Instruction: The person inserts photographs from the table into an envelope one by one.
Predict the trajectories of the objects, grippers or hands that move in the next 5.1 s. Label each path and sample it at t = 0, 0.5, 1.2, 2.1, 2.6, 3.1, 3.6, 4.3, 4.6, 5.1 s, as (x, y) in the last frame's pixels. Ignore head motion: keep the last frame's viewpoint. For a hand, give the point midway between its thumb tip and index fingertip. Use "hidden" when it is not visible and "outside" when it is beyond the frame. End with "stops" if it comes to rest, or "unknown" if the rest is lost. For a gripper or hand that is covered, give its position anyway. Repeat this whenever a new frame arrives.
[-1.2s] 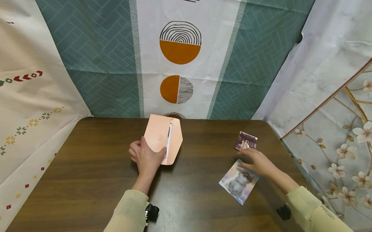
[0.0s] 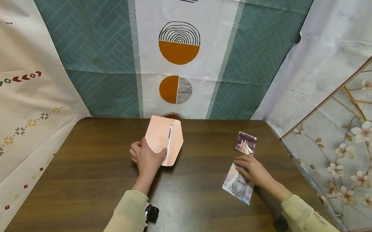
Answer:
kitten photograph: (239, 182) (233, 178) (232, 175) (228, 170) (222, 169) (210, 167) stops
right hand: (234, 165) (225, 161) (215, 159) (224, 160) (218, 161) (205, 159) (212, 150) stops

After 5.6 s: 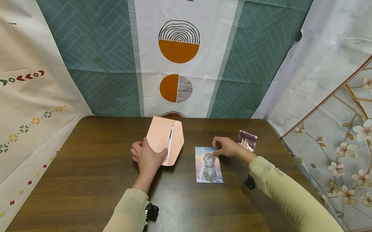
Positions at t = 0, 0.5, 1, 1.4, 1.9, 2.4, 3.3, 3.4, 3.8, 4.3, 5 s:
kitten photograph: (208, 164) (205, 161) (199, 150) (191, 147) (184, 147) (183, 147) (178, 143) stops
right hand: (212, 151) (210, 143) (206, 133) (198, 130) (189, 131) (188, 130) (180, 128) (180, 128) (182, 128) (181, 129) (178, 130)

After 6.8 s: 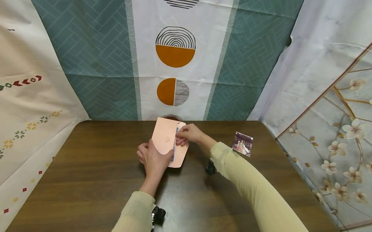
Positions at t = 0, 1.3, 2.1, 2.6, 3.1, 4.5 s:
left hand: (161, 146) (159, 148) (157, 148) (155, 148) stops
right hand: (174, 137) (223, 128) (245, 132) (247, 136) (248, 138) (242, 139)

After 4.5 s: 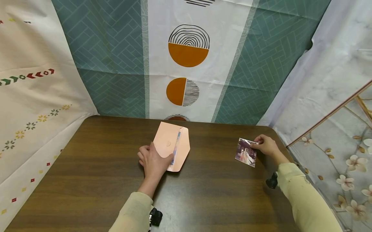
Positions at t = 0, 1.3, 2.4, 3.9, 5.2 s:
peach envelope: (171, 146) (176, 145) (178, 144) stops
purple photograph of robed figures: (246, 153) (210, 145) (192, 146) (187, 145) (185, 146)
left hand: (161, 149) (166, 149) (170, 148) stops
right hand: (252, 144) (214, 133) (195, 135) (192, 136) (188, 136)

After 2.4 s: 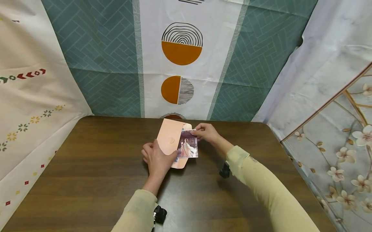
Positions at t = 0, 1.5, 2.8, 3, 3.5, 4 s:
right hand: (191, 133) (187, 133) (184, 134) stops

